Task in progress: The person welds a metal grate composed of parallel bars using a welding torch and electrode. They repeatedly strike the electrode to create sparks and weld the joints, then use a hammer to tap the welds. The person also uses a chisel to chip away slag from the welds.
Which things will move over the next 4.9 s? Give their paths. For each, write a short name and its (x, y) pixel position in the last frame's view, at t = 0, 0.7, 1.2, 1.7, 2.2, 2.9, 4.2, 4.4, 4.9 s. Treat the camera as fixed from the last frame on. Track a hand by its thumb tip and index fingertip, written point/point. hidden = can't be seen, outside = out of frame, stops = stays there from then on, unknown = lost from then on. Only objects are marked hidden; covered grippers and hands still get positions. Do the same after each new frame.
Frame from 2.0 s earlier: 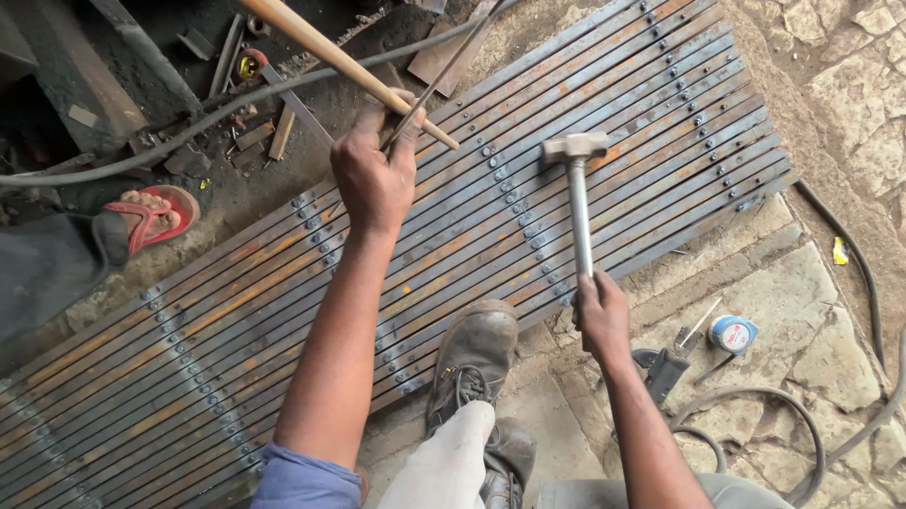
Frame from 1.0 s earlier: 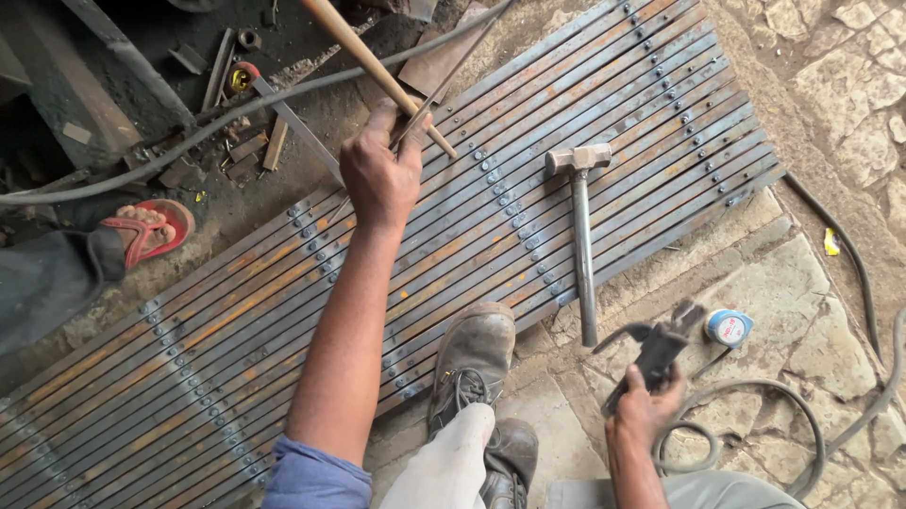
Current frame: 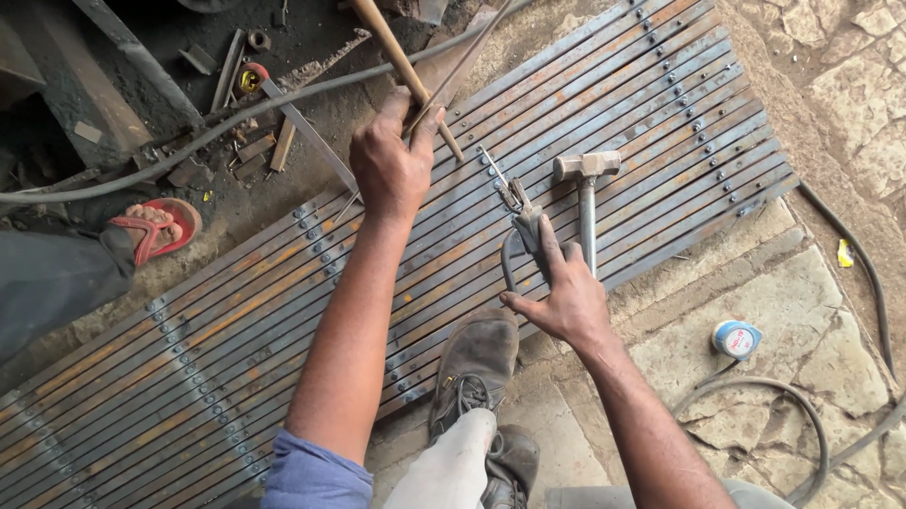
steel hammer: (587, 226) (587, 226) (587, 226) (587, 226) (587, 226) (587, 226) (587, 224) (602, 219) (536, 190)
black welding electrode holder: (535, 238) (538, 235) (536, 234) (535, 236) (531, 232) (533, 239) (650, 386) stops
left hand: (437, 106)/(426, 98) (436, 105)/(421, 100) (437, 106)/(420, 100) (436, 104)/(422, 97) (437, 105)/(423, 98) (442, 102)/(423, 93) (441, 110)/(425, 105) (437, 102)/(417, 82) (429, 91)/(413, 79)
right hand: (507, 301)/(547, 213) (509, 301)/(555, 215) (507, 301)/(558, 215) (504, 301)/(554, 217) (506, 301)/(549, 217) (509, 306)/(541, 216) (583, 276)/(606, 268) (596, 274)/(582, 287) (559, 232)/(560, 248)

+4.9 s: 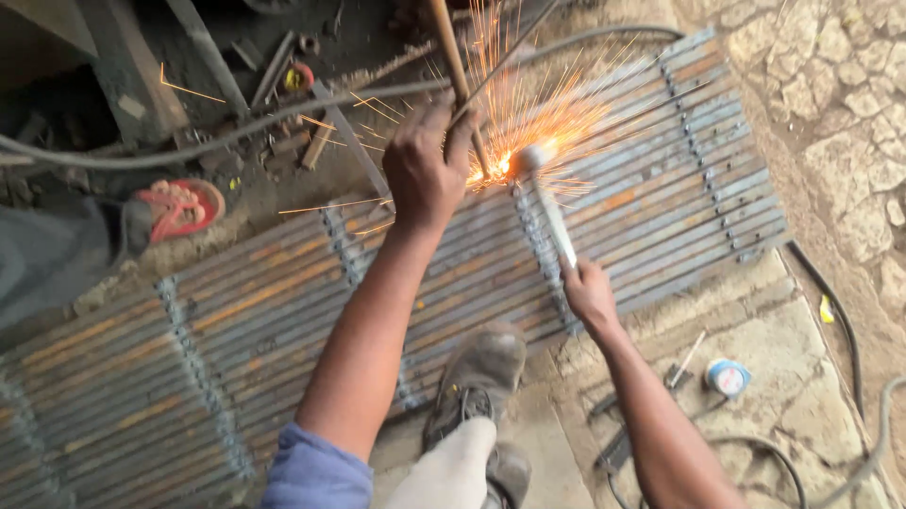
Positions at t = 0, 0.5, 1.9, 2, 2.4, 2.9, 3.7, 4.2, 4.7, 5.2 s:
steel hammer: (552, 215) (594, 206) (605, 241) stops
black welding electrode holder: (633, 428) (633, 428) (633, 428) (633, 428) (649, 421) (699, 336) (563, 256) (554, 254) stops
thin metal rod: (470, 99) (465, 101) (466, 110) (469, 107) (464, 119) (440, 114) (447, 113) (446, 108) (457, 98) (458, 106)
left hand: (474, 107)/(458, 93) (468, 112)/(451, 94) (466, 124)/(454, 111) (468, 127)/(458, 113) (465, 129)/(461, 124) (449, 116)/(442, 113) (449, 120)/(442, 119) (453, 118)/(439, 104) (452, 112)/(441, 100) (460, 121)/(447, 107)
right hand: (566, 258)/(565, 274) (579, 255)/(584, 242) (642, 418)/(695, 410) (634, 433)/(683, 423) (621, 426)/(645, 422) (731, 359)/(676, 314) (514, 317)/(569, 239) (513, 316)/(557, 239) (514, 317)/(547, 234) (514, 315)/(547, 229)

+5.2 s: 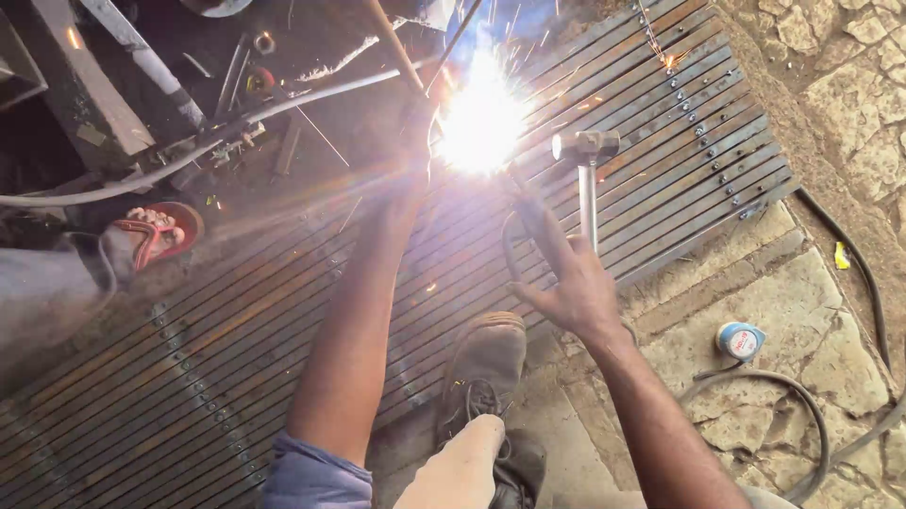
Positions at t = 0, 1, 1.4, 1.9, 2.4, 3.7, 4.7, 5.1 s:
steel hammer: (587, 208) (587, 208) (608, 227) (549, 194) (521, 198) (513, 215) (561, 253) (561, 253)
black welding electrode holder: (537, 226) (696, 390) (696, 390) (696, 390) (696, 390) (696, 390) (684, 383) (660, 307)
thin metal rod: (429, 85) (439, 78) (421, 75) (424, 63) (400, 63) (387, 74) (413, 87) (410, 73)
left hand: (433, 100)/(418, 87) (444, 85)/(423, 89) (425, 87)/(421, 74) (428, 87)/(416, 70) (400, 83)/(394, 63) (392, 104)/(391, 79) (427, 94)/(417, 88) (424, 73)/(414, 65)
right hand: (516, 293)/(540, 201) (611, 285)/(650, 268) (611, 240)/(606, 247) (571, 206)/(574, 221) (566, 200)/(571, 212) (553, 215)/(553, 239) (666, 375)/(699, 373) (699, 328)/(660, 270)

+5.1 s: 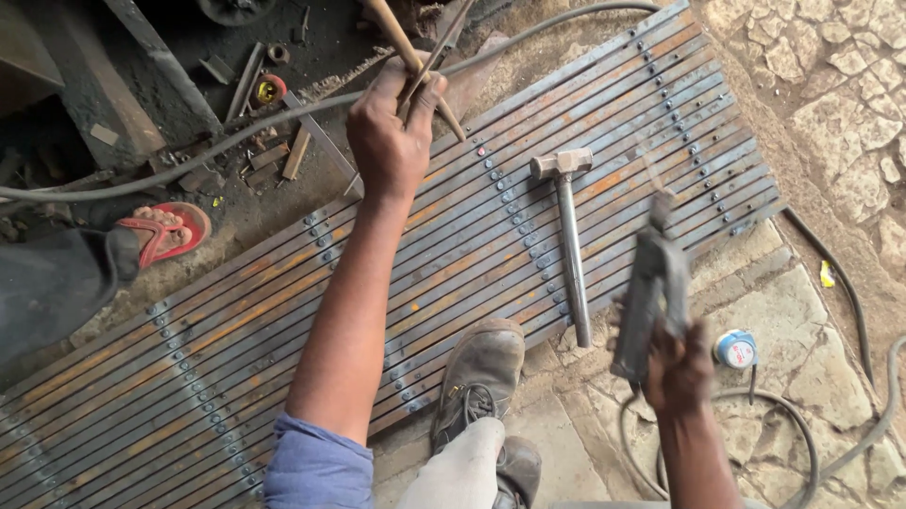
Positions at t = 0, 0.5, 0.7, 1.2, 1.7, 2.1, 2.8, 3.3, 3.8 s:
steel hammer: (569, 230) (569, 230) (569, 230) (569, 230) (569, 230) (569, 230) (569, 230) (569, 230) (589, 219)
black welding electrode holder: (648, 290) (553, 215) (543, 213) (538, 216) (537, 213) (538, 217) (556, 217) (661, 401) (634, 430)
thin metal rod: (423, 73) (423, 74) (423, 72) (435, 59) (430, 68) stops
left hand: (437, 74)/(427, 67) (436, 82)/(424, 85) (435, 79)/(421, 84) (440, 77)/(421, 65) (438, 73)/(423, 72) (436, 80)/(418, 78) stops
right hand: (680, 323)/(643, 273) (520, 281)/(578, 198) (512, 281)/(563, 200) (507, 283)/(548, 197) (508, 284)/(541, 203) (513, 285)/(542, 204) (523, 287)/(580, 213) (613, 386)/(688, 394) (573, 253)/(571, 256)

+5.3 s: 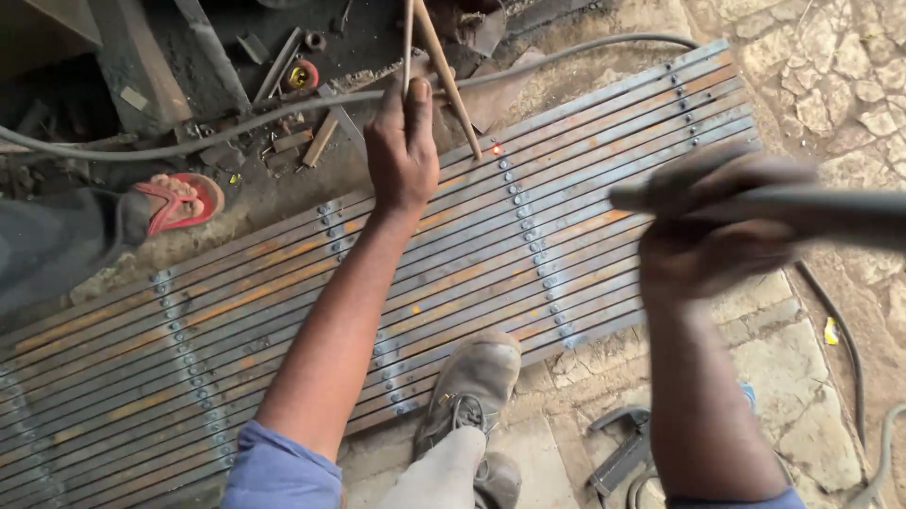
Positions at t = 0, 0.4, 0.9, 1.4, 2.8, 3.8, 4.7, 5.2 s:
steel hammer: (807, 209) (604, 117) (586, 159) (547, 192) (586, 222) stops
black welding electrode holder: (626, 452) (626, 452) (626, 452) (626, 452) (653, 426) (549, 227) stops
thin metal rod: (408, 64) (394, 77) (368, 68) (267, 105) (412, 94) (438, 91) (454, 93) (453, 91)
left hand: (421, 87)/(431, 76) (411, 101)/(422, 98) (395, 103)/(409, 96) (310, 127)/(332, 101) (460, 107)/(455, 101) (473, 97)/(470, 95) (488, 90)/(482, 91) (487, 87)/(480, 87)
right hand: (701, 219)/(679, 202) (606, 190)/(598, 208) (582, 208)/(579, 230) (553, 226)/(562, 237) (637, 421)/(666, 414) (508, 282)/(566, 203) (505, 285)/(551, 204) (503, 280)/(533, 203)

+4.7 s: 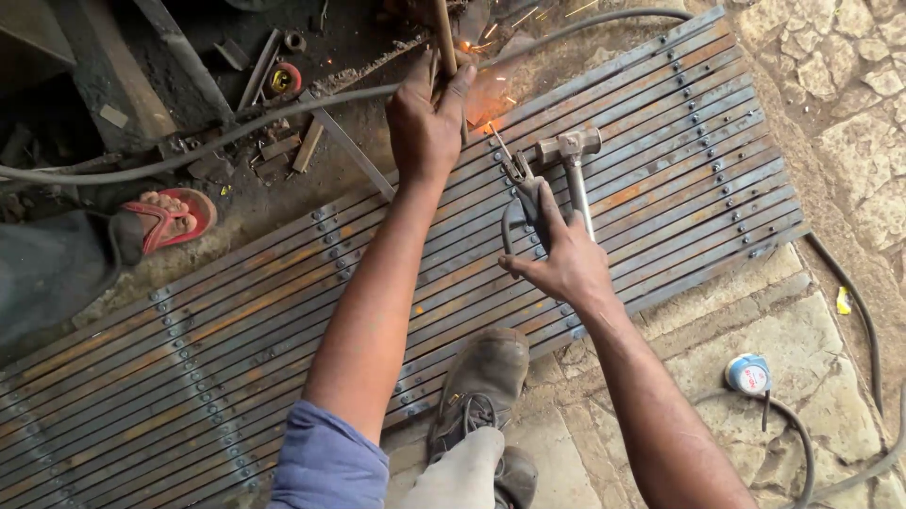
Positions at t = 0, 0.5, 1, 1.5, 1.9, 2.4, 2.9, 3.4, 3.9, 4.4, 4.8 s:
steel hammer: (579, 195) (579, 195) (579, 195) (579, 195) (579, 195) (579, 195) (582, 195) (758, 217) (766, 148) (564, 46) (522, 154)
black welding electrode holder: (535, 208) (535, 207) (541, 202) (534, 204) (541, 205) (659, 407) (622, 437) stops
thin metal rod: (432, 71) (431, 69) (432, 67) (432, 66) (435, 65) (424, 55) (400, 40) (406, 24) (388, 30) (381, 20) (394, 32)
left hand: (468, 64)/(462, 66) (467, 61)/(459, 62) (470, 61)/(459, 58) (469, 56)/(459, 55) (471, 59)/(458, 54) (460, 52)/(454, 56) (444, 40)/(439, 18) (453, 46)/(439, 45) (430, 33)/(418, 32) (414, 30)/(403, 25) (407, 66)/(423, 76)
right hand: (504, 267)/(545, 179) (501, 263)/(526, 180) (509, 263)/(543, 177) (503, 263)/(543, 175) (510, 268)/(552, 178) (616, 392)/(698, 395) (589, 238)/(594, 243) (620, 224)/(613, 216) (715, 175)/(697, 152) (588, 134)/(575, 162) (547, 184)/(554, 207)

